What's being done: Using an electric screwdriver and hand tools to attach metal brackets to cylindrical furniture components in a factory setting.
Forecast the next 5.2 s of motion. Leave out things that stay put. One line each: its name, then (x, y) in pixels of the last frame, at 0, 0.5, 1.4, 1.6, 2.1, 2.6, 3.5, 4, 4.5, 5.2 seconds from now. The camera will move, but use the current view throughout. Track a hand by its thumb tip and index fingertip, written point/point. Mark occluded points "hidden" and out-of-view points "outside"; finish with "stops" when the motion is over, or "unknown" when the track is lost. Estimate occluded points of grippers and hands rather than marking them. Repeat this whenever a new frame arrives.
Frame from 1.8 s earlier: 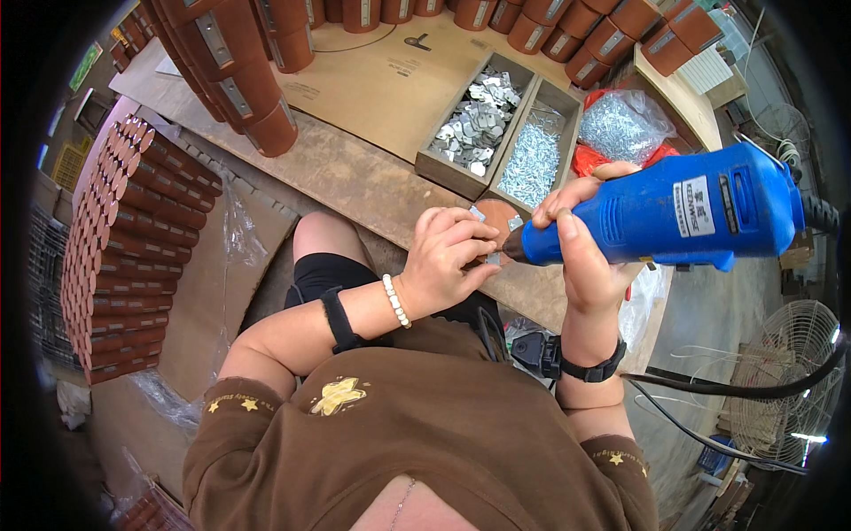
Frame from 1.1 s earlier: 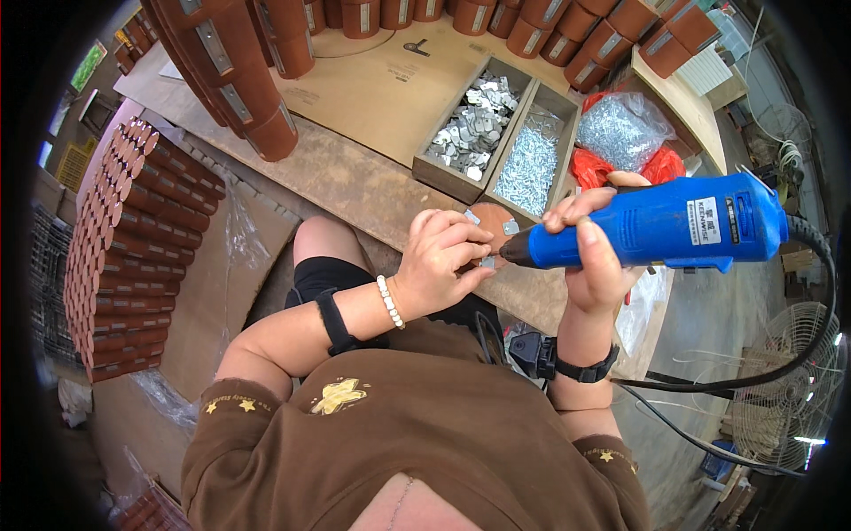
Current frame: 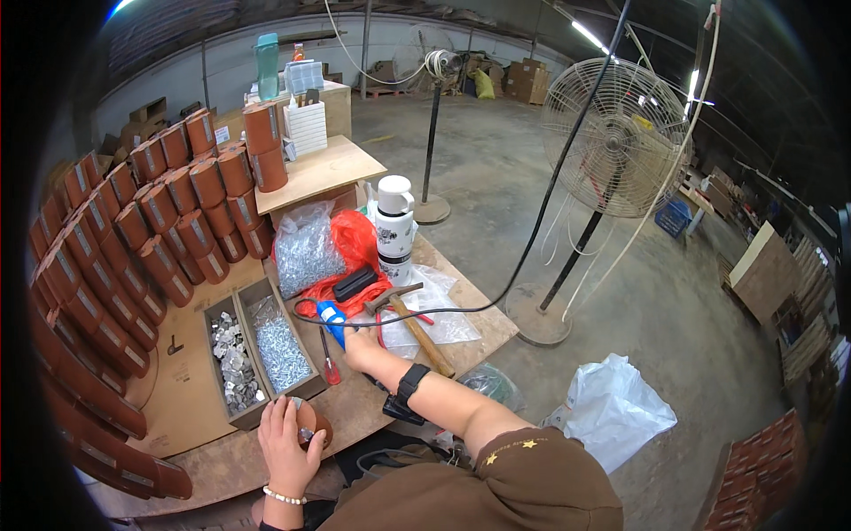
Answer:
red-handled screwdriver: (328, 362) (318, 364) (290, 369) (293, 357) (272, 366) (252, 361) (307, 392) (307, 403) (303, 407) (292, 417)
brown cylinder with metal brackets: (308, 426) (311, 426) (308, 424) (310, 424) (308, 423) (306, 422) (298, 422) (297, 415) stops
left hand: (316, 435)/(291, 405) (317, 436)/(290, 401) (310, 416)/(280, 392) (304, 414)/(287, 402) (297, 421)/(287, 410) (293, 421)/(284, 414) (307, 439)/(284, 428) (323, 438)/(300, 426) unknown
right hand: (346, 354)/(349, 327) (333, 379)/(328, 374) (282, 382)/(286, 359) (281, 373)/(287, 359) (263, 383)/(264, 367) (250, 381)/(247, 363) (285, 341)/(298, 363) (292, 351)/(305, 376) (294, 361)/(307, 379) (264, 388)/(278, 395)

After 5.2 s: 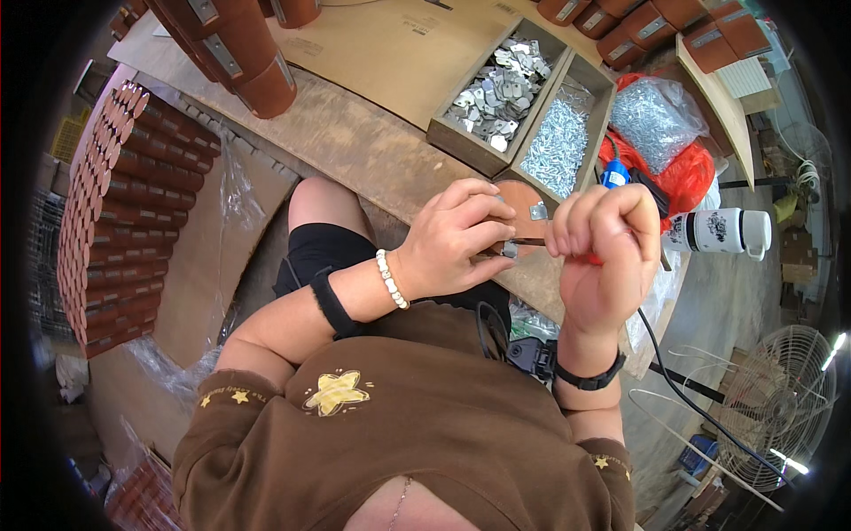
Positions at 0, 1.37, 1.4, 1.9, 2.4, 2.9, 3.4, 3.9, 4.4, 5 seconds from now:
red-handled screwdriver: (556, 246) (613, 251) (621, 253) (598, 260) (554, 257) (548, 259) (535, 253) (530, 256) (513, 245) (604, 275)
brown cylinder with metal brackets: (521, 214) (510, 211) (506, 210) (487, 208) (494, 223) (495, 222) (496, 222) (496, 221) (495, 221) (459, 211)
left hand: (500, 257)/(508, 230) (493, 250)/(517, 214) (487, 246)/(512, 212) (478, 240)/(490, 210) (486, 270)/(493, 232) (491, 261)/(490, 232) (490, 263)/(488, 234) (490, 265)/(488, 234) (489, 264)/(494, 232) (442, 254)/(463, 210)
right hand: (605, 207)/(600, 230) (678, 251)/(673, 263) (692, 248)/(684, 264) (685, 252)/(668, 268) (632, 244)/(623, 258) (623, 254)/(615, 268) (580, 221)/(592, 220) (616, 233)/(583, 237) (584, 232)/(577, 244) (673, 254)/(665, 267)

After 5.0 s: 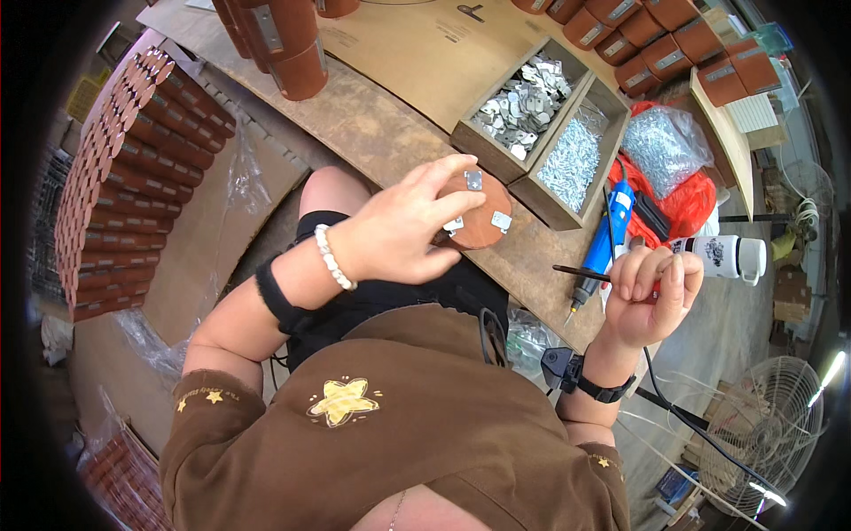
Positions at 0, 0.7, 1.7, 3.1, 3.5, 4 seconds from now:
red-handled screwdriver: (612, 279) (574, 244) (561, 230) (544, 223) (526, 210) (529, 214)
brown cylinder with metal brackets: (477, 210) (505, 211) (514, 210) (513, 213) (511, 215) (499, 210)
left hand: (455, 250)/(482, 209) (491, 253)/(509, 220) (498, 245)/(511, 212) (497, 248)/(503, 215) (497, 247)/(503, 221) (491, 244)/(505, 218)
right hand: (676, 263)/(668, 275) (647, 225)/(640, 236) (630, 206)/(623, 218) (620, 193)/(598, 222) (604, 189)/(585, 221) (593, 203)/(587, 228)

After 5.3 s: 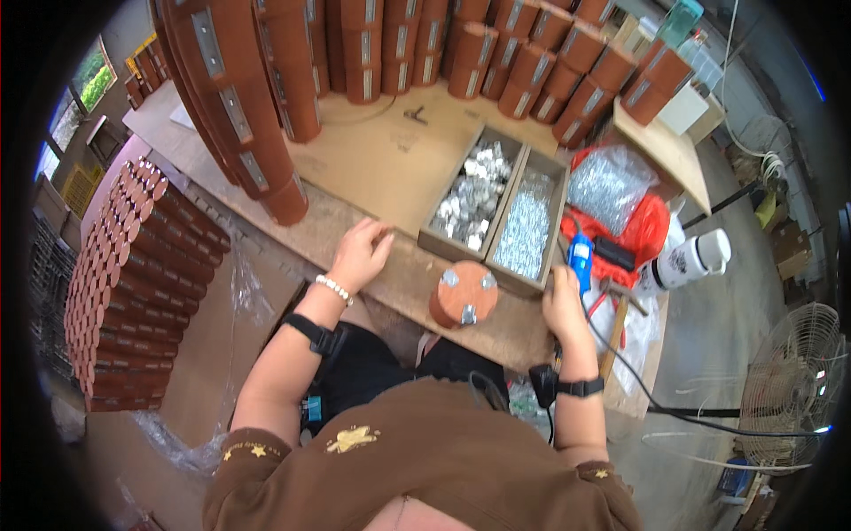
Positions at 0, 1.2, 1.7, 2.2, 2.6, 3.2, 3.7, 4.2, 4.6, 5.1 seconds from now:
brown cylinder with metal brackets: (464, 295) (508, 169) (489, 6) (491, 17) (491, 19) hidden hidden hidden hidden hidden
brown cylinder with metal brackets: hidden outside outside outside outside outside outside (486, 239) (472, 304) (471, 317)
left hand: (388, 239)/(388, 231) (375, 231)/(373, 229) (376, 240)/(373, 235) (378, 240)/(373, 239) (378, 238)/(373, 237) (383, 233)/(377, 230) (384, 227)/(380, 224) (387, 211)/(383, 211) (507, 220)/(510, 212) (511, 247)/(513, 246)
right hand: (551, 288)/(554, 270) (511, 199)/(518, 103) (478, 6)/outside (480, 15)/outside (481, 22)/outside outside unknown

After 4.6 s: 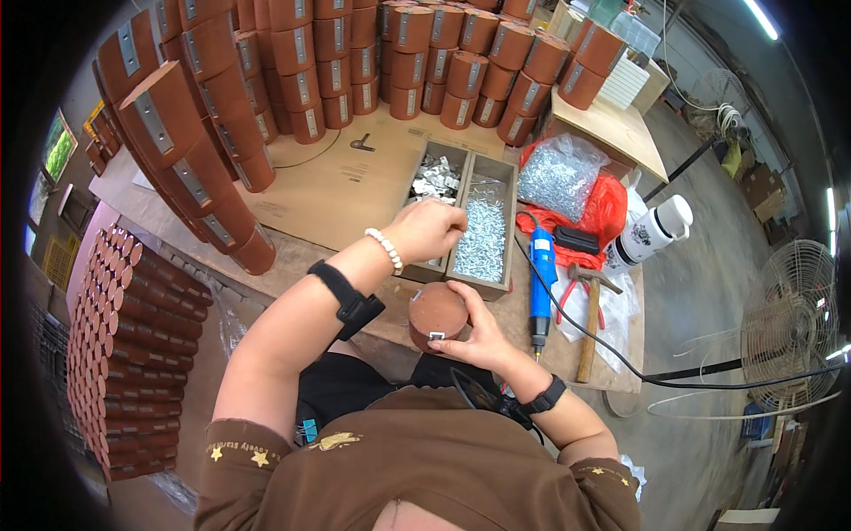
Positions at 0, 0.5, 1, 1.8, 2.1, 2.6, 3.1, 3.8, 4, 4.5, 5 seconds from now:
blue electric screwdriver: (541, 283) (542, 270) (547, 264) (648, 285) (625, 288) (617, 302) (626, 315) (639, 317) (643, 320) stops
small silver screw: hidden hidden hidden (476, 284) (464, 293) (465, 303) (474, 317) (477, 309) (487, 308) (491, 305) (500, 307)
left hand: (460, 232)/(462, 223) (473, 254)/(475, 252) (488, 245)/(487, 243) (462, 269)/(469, 264) (445, 293)/(452, 285) (449, 301)/(458, 300) (466, 312)/(470, 319) (420, 220)/(420, 210) (426, 223)/(426, 210) (428, 214)/(431, 203) (436, 207)/(438, 205)
right hand: (436, 345)/(452, 284) (524, 312)/(536, 289) (540, 289)/(560, 266) (673, 282)/(680, 239) (642, 288)/(652, 236) (637, 305)/(656, 244) (629, 326)/(663, 253) (654, 322)/(676, 266) (658, 323)/(681, 271) (660, 321)/(681, 270) (669, 324)/(685, 274)

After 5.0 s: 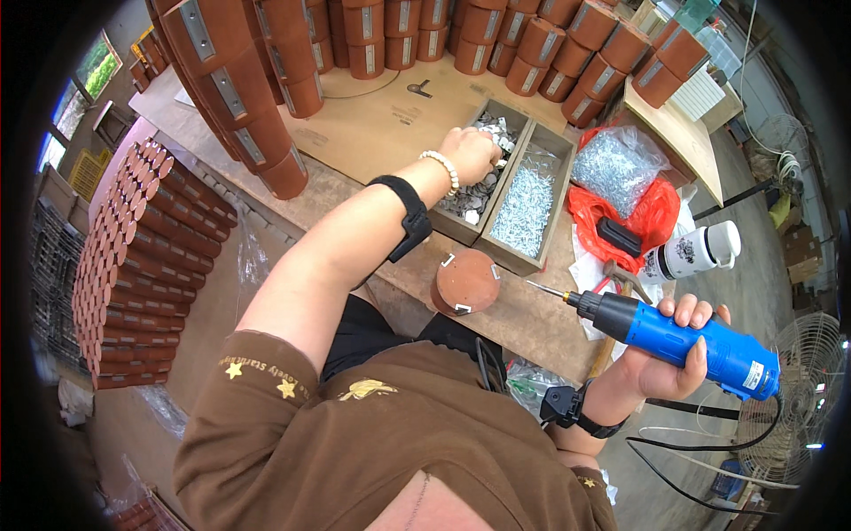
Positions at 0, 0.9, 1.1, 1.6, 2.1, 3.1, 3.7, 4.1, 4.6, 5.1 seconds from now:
blue electric screwdriver: (678, 341) (682, 344) (674, 339) (671, 338) (662, 339) (623, 331) (610, 325) (613, 307) (613, 281) (605, 270)
small silver screw: (532, 283) (538, 288) (530, 289) (523, 291) (511, 299) (460, 299) (450, 300) (448, 297) (451, 297) hidden
left hand: (485, 167)/(488, 164) (487, 216)/(495, 208) (468, 270)/(472, 267) (465, 276)/(471, 272) (453, 297)/(466, 297) (461, 314)/(468, 294) stops
right hand: (700, 351)/(727, 303) (705, 353)/(724, 308) (701, 347)/(717, 301) (698, 344)/(716, 299) (689, 344)/(708, 295) (586, 320)/(652, 261) (542, 312)/(621, 250) (530, 296)/(599, 236) (532, 279)/(587, 223) (517, 278)/(562, 215)

